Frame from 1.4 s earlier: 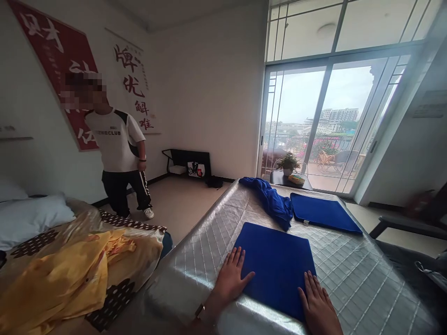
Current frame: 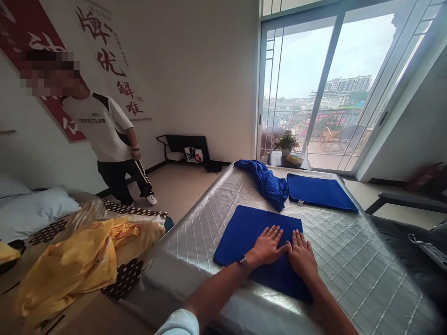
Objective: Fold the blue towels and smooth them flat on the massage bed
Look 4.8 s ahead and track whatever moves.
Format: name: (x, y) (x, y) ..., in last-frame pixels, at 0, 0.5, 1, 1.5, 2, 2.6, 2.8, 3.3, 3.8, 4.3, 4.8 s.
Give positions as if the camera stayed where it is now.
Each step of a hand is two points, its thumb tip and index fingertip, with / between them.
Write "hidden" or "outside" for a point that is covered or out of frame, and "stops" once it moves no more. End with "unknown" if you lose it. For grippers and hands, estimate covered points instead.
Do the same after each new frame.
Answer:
left hand: (290, 247)/(287, 231) (243, 235)/(237, 221) (281, 230)/(276, 218) (259, 219)/(255, 210) (249, 214)/(242, 206) (281, 252)/(280, 234) (246, 249)/(244, 232) (256, 255)/(253, 236) (258, 261)/(256, 240) (240, 258)/(233, 234) (280, 247)/(276, 231)
right hand: (290, 246)/(292, 233) (288, 236)/(293, 226) (288, 229)/(293, 220) (288, 228)/(292, 220) (290, 235)/(292, 225) (286, 256)/(289, 242) (285, 256)/(290, 242) (286, 272)/(291, 255) (286, 273)/(288, 257) (287, 253)/(291, 239) (288, 243)/(292, 232)

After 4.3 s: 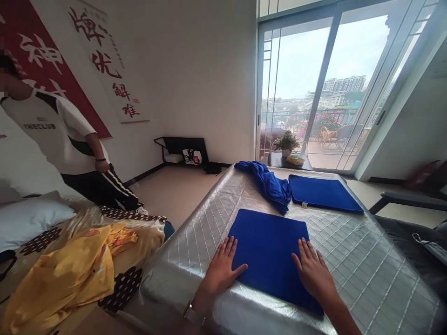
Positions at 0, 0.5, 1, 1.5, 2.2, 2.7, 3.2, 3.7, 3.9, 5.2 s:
left hand: (245, 266)/(237, 240) (288, 253)/(282, 235) (257, 238)/(251, 223) (250, 238)/(241, 224) (270, 225)/(265, 215) (252, 219)/(244, 210) (298, 245)/(293, 231) (243, 234)/(237, 221) (249, 234)/(241, 221) (245, 257)/(236, 237)
right hand: (294, 259)/(297, 244) (295, 247)/(298, 236) (294, 246)/(298, 235) (293, 228)/(297, 220) (294, 230)/(297, 221) (293, 240)/(298, 229) (297, 248)/(298, 235) (295, 247)/(298, 233) (294, 262)/(299, 246) (292, 248)/(299, 235)

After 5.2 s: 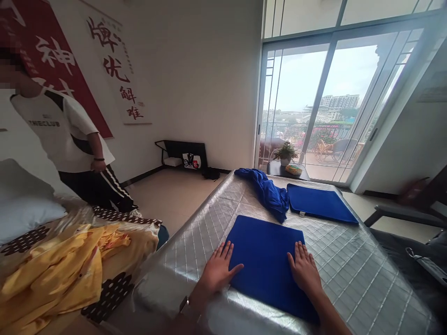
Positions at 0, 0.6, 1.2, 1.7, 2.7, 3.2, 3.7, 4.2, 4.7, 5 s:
left hand: (242, 264)/(234, 244) (292, 257)/(287, 241) (248, 243)/(242, 229) (292, 242)/(287, 230) (251, 226)/(246, 215) (285, 269)/(283, 250) (236, 265)/(234, 244) (295, 291)/(292, 263) (238, 266)/(233, 245) (236, 267)/(231, 245)
right hand: (290, 257)/(296, 244) (292, 258)/(296, 246) (288, 238)/(293, 229) (292, 239)/(293, 230) (288, 264)/(293, 250) (289, 271)/(294, 256) (289, 275)/(295, 259) (291, 291)/(293, 272) (289, 291)/(292, 275) (291, 281)/(293, 264)

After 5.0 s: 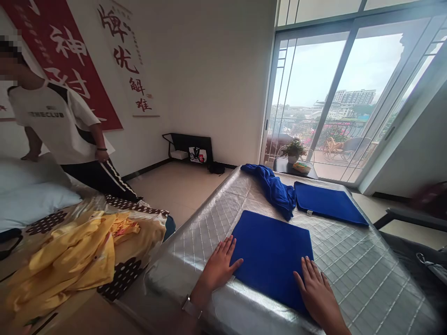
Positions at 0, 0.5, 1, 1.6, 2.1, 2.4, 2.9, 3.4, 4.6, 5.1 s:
left hand: (242, 260)/(237, 238) (266, 260)/(262, 238) (284, 260)/(281, 241) (253, 253)/(249, 234) (259, 248)/(255, 230) (301, 241)/(301, 229) (268, 224)/(265, 216) (255, 218)/(251, 210) (254, 232)/(247, 221) (258, 236)/(253, 220)
right hand: (296, 277)/(299, 261) (294, 256)/(299, 244) (295, 256)/(299, 243) (296, 247)/(300, 238) (294, 238)/(300, 229) (297, 241)/(298, 230) (295, 237)/(299, 229) (296, 240)/(299, 230) (295, 247)/(299, 237) (296, 280)/(297, 265)

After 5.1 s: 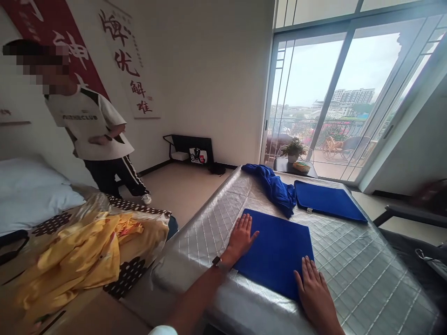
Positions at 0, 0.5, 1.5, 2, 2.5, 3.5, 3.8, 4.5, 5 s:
left hand: (260, 233)/(254, 218) (288, 270)/(286, 249) (266, 256)/(263, 235) (296, 265)/(295, 245) (254, 255)/(250, 236) (306, 251)/(301, 235) (272, 238)/(267, 226) (258, 234)/(252, 221) (293, 236)/(288, 223)
right hand: (297, 275)/(298, 261) (296, 280)/(296, 266) (294, 262)/(296, 251) (295, 262)/(300, 249) (295, 260)/(302, 248) (299, 251)/(298, 239) (295, 247)/(300, 236) (295, 233)/(300, 226) (296, 236)/(299, 227)

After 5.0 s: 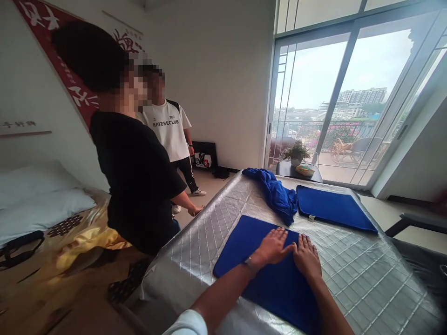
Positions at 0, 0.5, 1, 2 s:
left hand: (291, 247)/(287, 232) (263, 228)/(259, 220) (257, 226)/(251, 217) (301, 255)/(298, 240)
right hand: (296, 247)/(300, 236) (296, 246)/(300, 236) (297, 246)/(301, 237) (300, 258)/(297, 245)

